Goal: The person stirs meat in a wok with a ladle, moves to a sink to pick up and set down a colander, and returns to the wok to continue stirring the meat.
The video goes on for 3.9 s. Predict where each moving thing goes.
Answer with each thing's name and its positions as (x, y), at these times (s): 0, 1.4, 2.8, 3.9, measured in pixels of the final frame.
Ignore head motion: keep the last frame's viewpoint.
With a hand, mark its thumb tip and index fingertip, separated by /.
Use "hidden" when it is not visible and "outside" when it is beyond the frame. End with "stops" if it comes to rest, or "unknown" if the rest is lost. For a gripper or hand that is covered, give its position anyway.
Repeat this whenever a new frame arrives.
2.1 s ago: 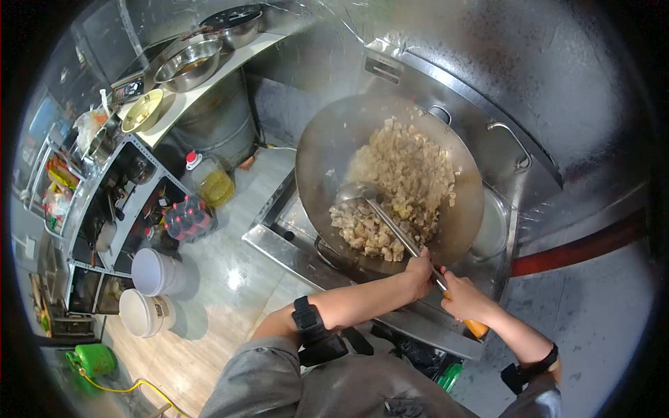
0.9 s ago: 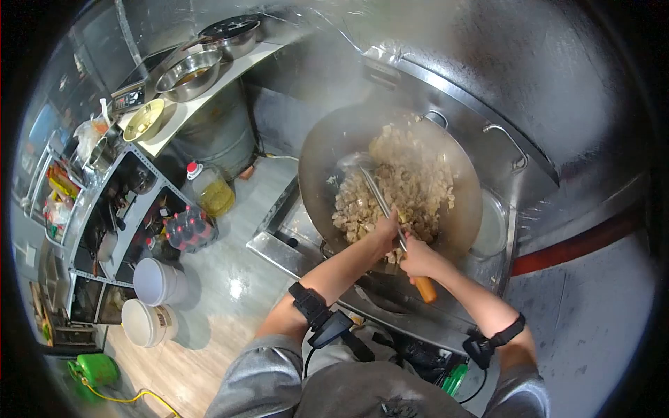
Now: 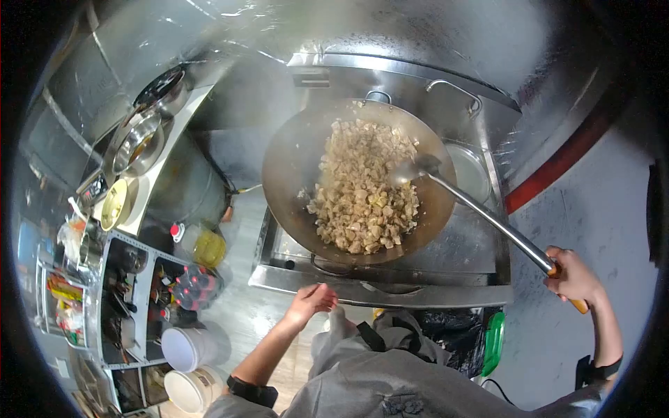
steel ladle with wooden handle: (489, 217) (447, 172) (380, 197) (399, 212)
left hand: (328, 286)/(337, 296) (322, 268)/(326, 266) stops
right hand: (552, 282)/(551, 269) (462, 204)/(469, 213) (397, 220)/(405, 226) (408, 247)/(420, 255)

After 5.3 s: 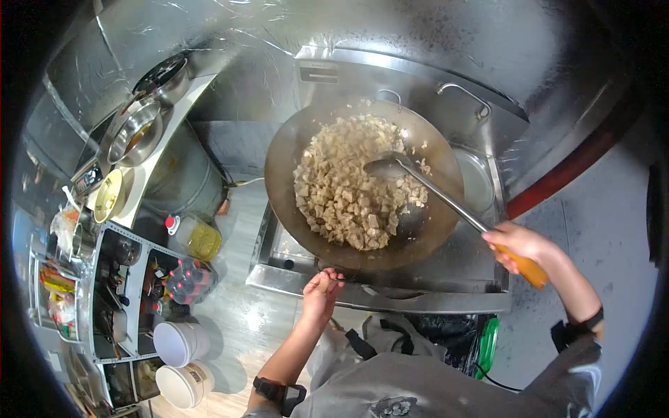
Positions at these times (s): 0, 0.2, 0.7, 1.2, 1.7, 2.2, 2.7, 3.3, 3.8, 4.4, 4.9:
steel ladle with wooden handle: (452, 205) (453, 267) (401, 224) (428, 242) (367, 244) (424, 218) (413, 162) (459, 218) (461, 219) (434, 153) (417, 189)
large metal wok with meat: (363, 183) (361, 186) (351, 188) (353, 188) (349, 196) (362, 190) (383, 181) (383, 179) (386, 176) (382, 176) (378, 180)
right hand: (486, 236)/(499, 246) (505, 311)/(519, 322) (406, 244)/(418, 261) (468, 269)/(481, 283) (372, 260)/(382, 274) (449, 239)/(458, 253) (412, 176)/(407, 182) (482, 262)/(488, 265) (474, 268)/(479, 267) (451, 190)/(455, 191) (435, 212)/(440, 218)

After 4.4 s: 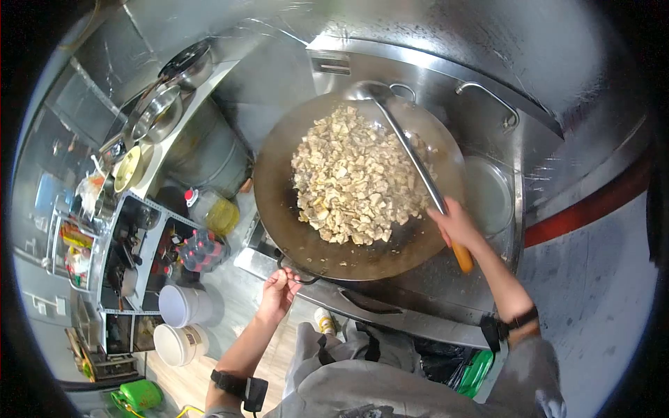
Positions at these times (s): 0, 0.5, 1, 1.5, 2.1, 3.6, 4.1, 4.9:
steel ladle with wooden handle: (418, 165) (395, 204) (479, 243) (415, 223) (418, 173) (413, 192) (396, 174) (416, 258)
large metal wok with meat: (359, 185) (347, 189) (340, 191) (345, 190) (352, 192) (358, 179) (358, 191) (366, 192)
right hand: (431, 212)/(438, 213) (410, 234)/(419, 241) (522, 313)/(533, 324) (432, 246)/(449, 260) (426, 192)/(423, 211) (425, 223)/(435, 229) (398, 203)/(404, 204) (418, 309)/(425, 311)

